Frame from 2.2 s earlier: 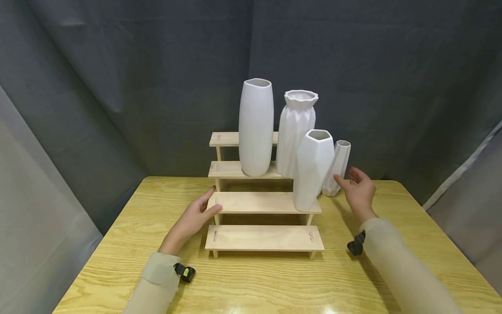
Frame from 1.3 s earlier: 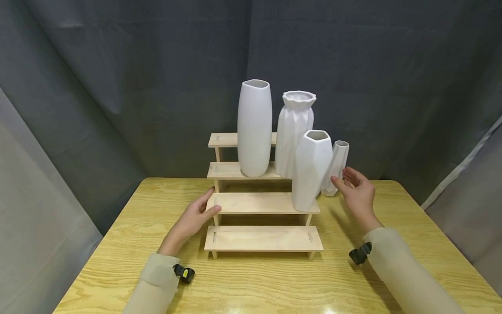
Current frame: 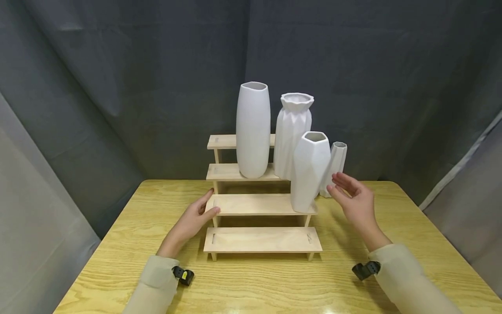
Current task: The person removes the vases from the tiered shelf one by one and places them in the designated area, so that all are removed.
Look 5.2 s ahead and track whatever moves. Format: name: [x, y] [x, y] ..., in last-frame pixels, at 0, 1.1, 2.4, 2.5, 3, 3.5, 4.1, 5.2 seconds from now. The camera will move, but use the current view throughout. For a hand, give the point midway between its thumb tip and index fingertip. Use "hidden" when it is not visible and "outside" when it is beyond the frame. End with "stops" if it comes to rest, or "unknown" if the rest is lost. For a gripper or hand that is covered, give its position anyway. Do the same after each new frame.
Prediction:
white faceted vase with pentagonal mouth: [310, 172] [310, 172] [310, 171] [310, 171] [310, 171] [310, 171] [313, 172] [327, 176]
right hand: [337, 179] [329, 184] [318, 179] [317, 178] [314, 176] [313, 173] [317, 174] [330, 178]

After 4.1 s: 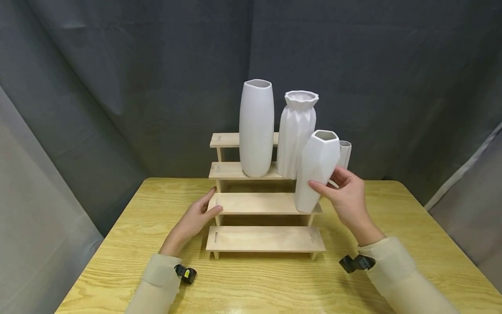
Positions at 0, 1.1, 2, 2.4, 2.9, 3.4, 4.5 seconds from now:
white faceted vase with pentagonal mouth: [317, 171] [331, 175] [341, 178] [346, 179] [352, 179] [351, 181] [343, 181]
right hand: [321, 173] [334, 178] [344, 181] [348, 182] [354, 182] [354, 183] [345, 184]

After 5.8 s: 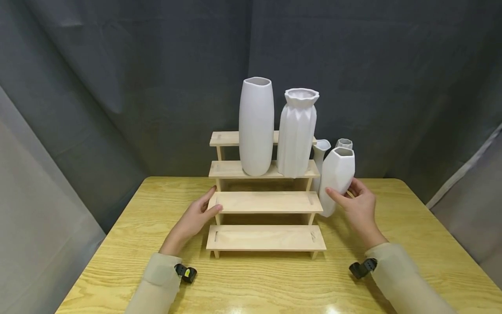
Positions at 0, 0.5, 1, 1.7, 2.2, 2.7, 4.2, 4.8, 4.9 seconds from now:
right hand: [339, 182] [336, 182] [335, 181] [333, 181] [332, 182] [331, 183] [341, 185] [347, 188] [347, 188]

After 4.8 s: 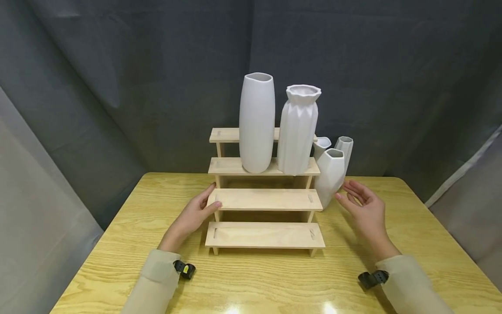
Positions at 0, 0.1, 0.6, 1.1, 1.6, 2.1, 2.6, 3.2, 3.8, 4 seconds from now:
right hand: [347, 186] [347, 186] [344, 189] [339, 185] [331, 177] [327, 171] [323, 166] [317, 160] [309, 152] [307, 151]

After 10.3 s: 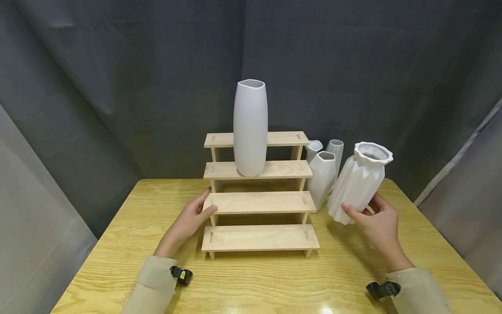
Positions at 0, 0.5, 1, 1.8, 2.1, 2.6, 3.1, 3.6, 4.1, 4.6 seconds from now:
white ribbed vase with ruffled rim: [358, 183] [358, 183] [356, 180] [354, 180] [353, 179] [353, 180] [351, 183] [349, 185] stops

